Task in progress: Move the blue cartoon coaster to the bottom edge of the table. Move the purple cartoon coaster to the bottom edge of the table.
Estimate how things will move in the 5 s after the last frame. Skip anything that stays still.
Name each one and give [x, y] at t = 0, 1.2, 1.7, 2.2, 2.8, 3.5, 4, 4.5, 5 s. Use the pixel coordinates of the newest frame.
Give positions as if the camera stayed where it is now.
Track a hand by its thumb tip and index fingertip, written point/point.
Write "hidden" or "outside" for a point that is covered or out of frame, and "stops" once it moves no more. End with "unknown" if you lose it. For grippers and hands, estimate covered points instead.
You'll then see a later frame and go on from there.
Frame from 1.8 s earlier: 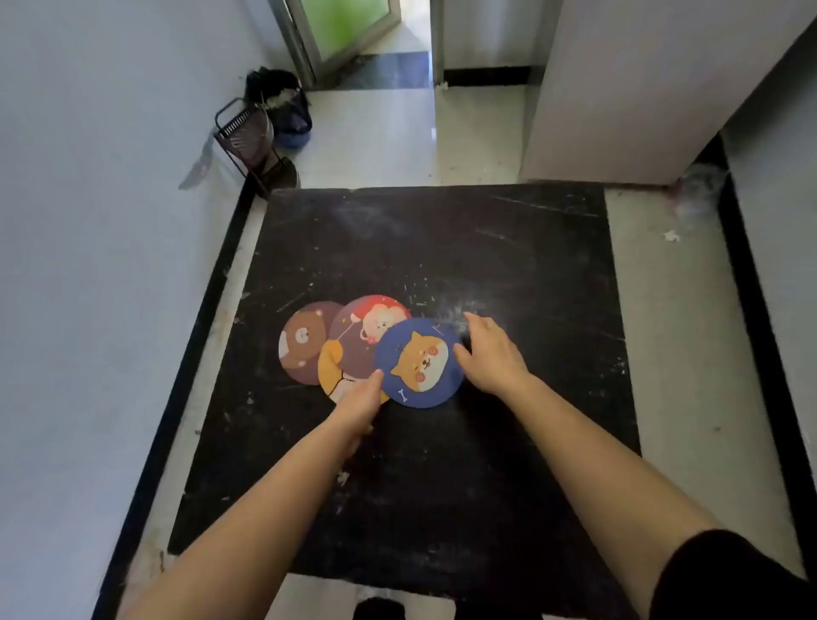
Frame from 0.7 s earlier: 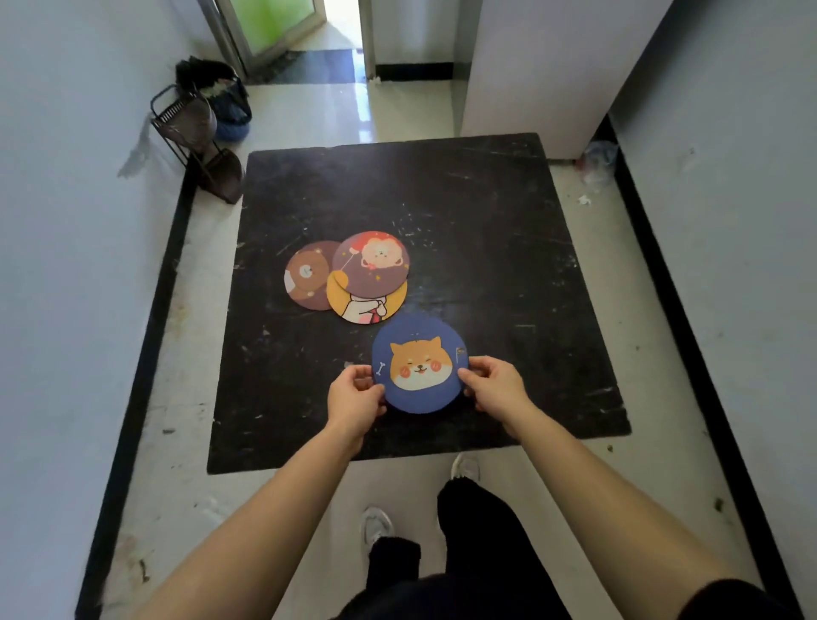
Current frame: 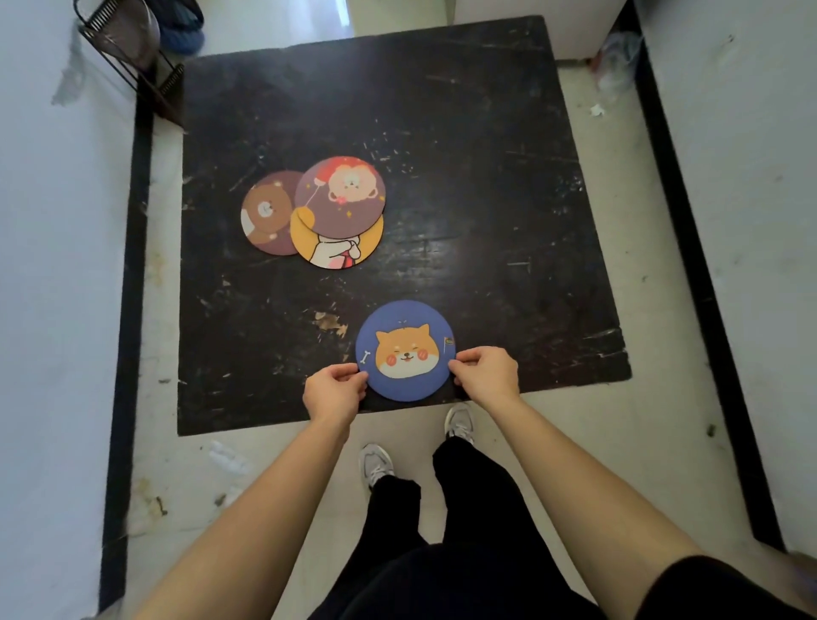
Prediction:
purple coaster with bear and balloon: [340, 197] [340, 197] [340, 197] [340, 197] [340, 197] [340, 197] [344, 194] [390, 140] [515, 156]
left hand: [362, 373]/[357, 367] outside outside outside outside [380, 140]/[337, 176] [386, 211]/[359, 227] [431, 164]/[411, 191] [536, 196]/[519, 204]
right hand: [452, 360]/[455, 360] outside outside outside outside [354, 55]/[310, 7] [349, 160]/[350, 165] [412, 98]/[407, 111] [535, 115]/[540, 109]

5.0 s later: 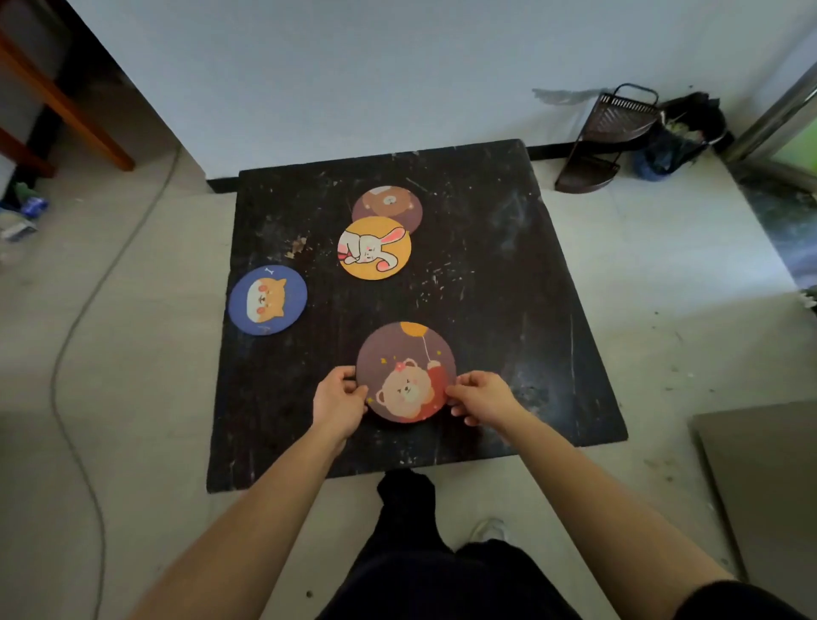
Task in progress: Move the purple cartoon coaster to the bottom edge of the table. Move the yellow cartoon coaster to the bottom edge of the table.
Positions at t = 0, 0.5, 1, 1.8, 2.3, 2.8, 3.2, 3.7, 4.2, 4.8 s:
purple coaster with bear and balloon: [406, 371] [407, 417] [410, 413] stops
left hand: [362, 387]/[360, 374] [365, 414]/[354, 402] [370, 430]/[366, 413] [363, 229]/[339, 197] [507, 78]/[470, 15] outside outside/[788, 8] [574, 91]/[519, 87] [438, 202]/[407, 222] [398, 241]/[387, 265]
right hand: [448, 391]/[451, 393] [453, 438]/[458, 435] [465, 438]/[455, 408] [470, 229]/[491, 192] [623, 88]/[676, 6] outside outside [620, 31]/outside [443, 138]/[416, 117] [382, 220]/[371, 224]

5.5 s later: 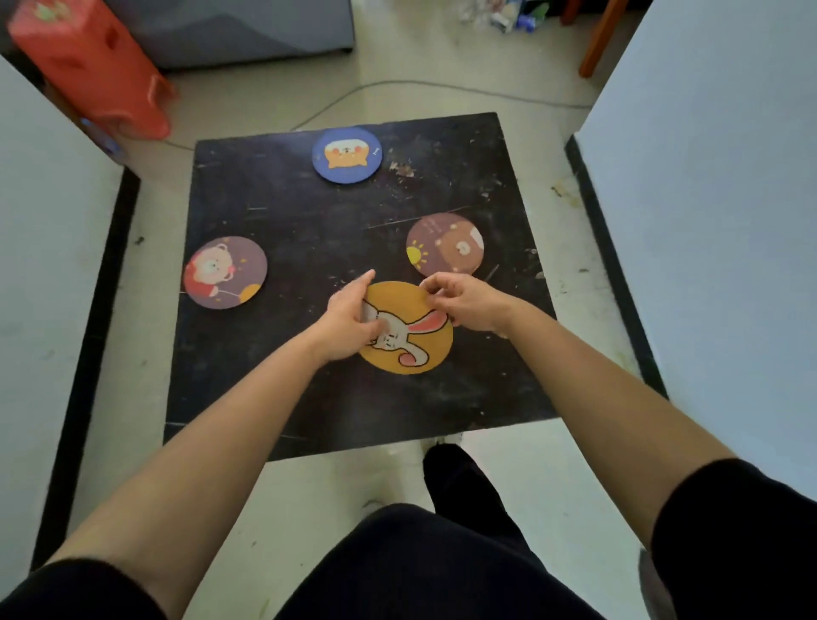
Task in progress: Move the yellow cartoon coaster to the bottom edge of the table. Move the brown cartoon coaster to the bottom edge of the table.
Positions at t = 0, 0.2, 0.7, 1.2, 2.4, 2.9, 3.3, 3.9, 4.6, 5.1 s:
yellow rabbit cartoon coaster: [403, 327] [402, 364] [384, 387] [382, 388] [375, 393] stops
left hand: [384, 321]/[374, 275] [365, 348]/[375, 342] [352, 411]/[356, 414] [340, 404]/[337, 396] [312, 267]/[264, 207] [434, 219]/[380, 150] [579, 212]/[528, 177] [491, 179]/[445, 179] [460, 255]/[462, 278] [478, 256]/[484, 254]
right hand: [427, 298]/[419, 297] [432, 325]/[432, 324] [414, 378]/[428, 352] [423, 392]/[429, 361] [443, 253]/[489, 188] [558, 205]/[633, 114] [657, 187]/[698, 108] [550, 124]/[543, 67] [431, 203]/[394, 188] [453, 217]/[443, 224]

